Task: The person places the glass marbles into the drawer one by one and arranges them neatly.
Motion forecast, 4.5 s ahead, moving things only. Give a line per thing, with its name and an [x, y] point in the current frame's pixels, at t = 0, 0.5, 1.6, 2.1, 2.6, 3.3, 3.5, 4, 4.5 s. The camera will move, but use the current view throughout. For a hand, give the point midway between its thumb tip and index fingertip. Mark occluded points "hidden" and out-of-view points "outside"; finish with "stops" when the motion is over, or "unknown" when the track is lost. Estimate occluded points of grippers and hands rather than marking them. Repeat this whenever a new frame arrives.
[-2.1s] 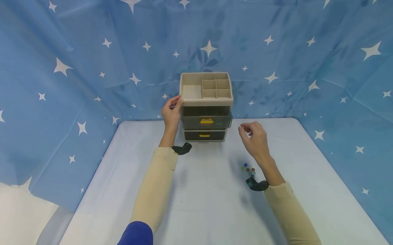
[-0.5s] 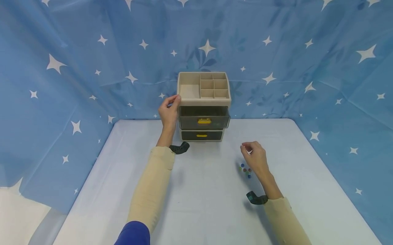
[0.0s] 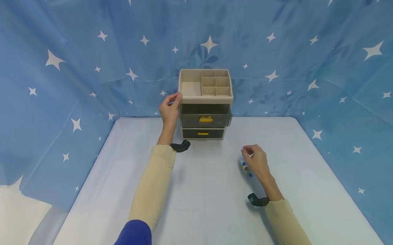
blue glass marble: [244, 163] [244, 163] [243, 164] [243, 163] [243, 162] [242, 158] [242, 156] [241, 152] [240, 147]
right hand: [246, 150] [247, 156] [248, 164] [248, 165] [248, 163] [247, 158] [247, 156] [246, 151] [244, 147]

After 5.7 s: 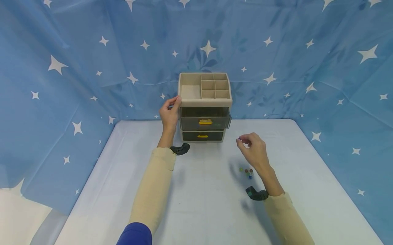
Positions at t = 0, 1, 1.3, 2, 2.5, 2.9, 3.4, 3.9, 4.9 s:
blue glass marble: [237, 140] [235, 130] [234, 128] [231, 118] [228, 115] [227, 116] hidden hidden hidden
right hand: [242, 140] [240, 130] [239, 127] [235, 119] [232, 115] [231, 116] [231, 116] [232, 118] [236, 121]

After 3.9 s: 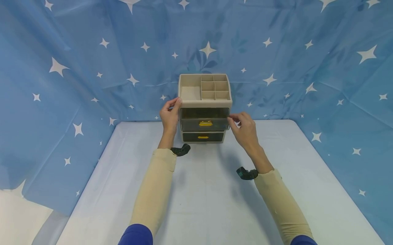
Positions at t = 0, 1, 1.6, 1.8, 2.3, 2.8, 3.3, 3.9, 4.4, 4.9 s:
right hand: [232, 118] [236, 121] [240, 126] [241, 127] [243, 132] [245, 138] [247, 143] [248, 150] [248, 156] [247, 161]

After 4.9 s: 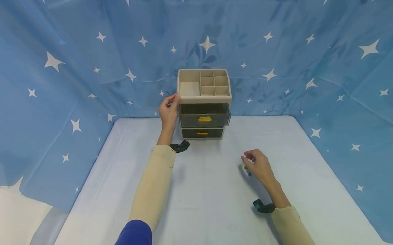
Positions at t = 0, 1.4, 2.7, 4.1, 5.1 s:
light green glass marble: [240, 166] [240, 166] [240, 163] [240, 153] [239, 144]
right hand: [247, 157] [245, 167] [245, 163] [244, 153] [243, 146]

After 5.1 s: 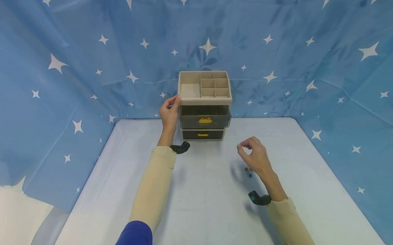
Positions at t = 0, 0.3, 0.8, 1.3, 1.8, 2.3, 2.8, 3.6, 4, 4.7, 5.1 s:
light green glass marble: [239, 146] [238, 144] [236, 139] [233, 130] [230, 120] [225, 112] [223, 113] [206, 120] [197, 124] stops
right hand: [243, 147] [242, 145] [241, 139] [237, 130] [234, 121] [229, 114] [227, 113] [228, 114] [229, 115] [235, 120] [237, 124]

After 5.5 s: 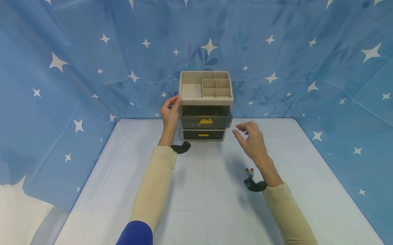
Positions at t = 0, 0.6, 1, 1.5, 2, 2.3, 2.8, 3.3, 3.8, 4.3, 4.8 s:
right hand: [239, 130] [241, 138] [245, 142] [247, 148] [249, 155] [250, 158] [251, 162] [252, 166] stops

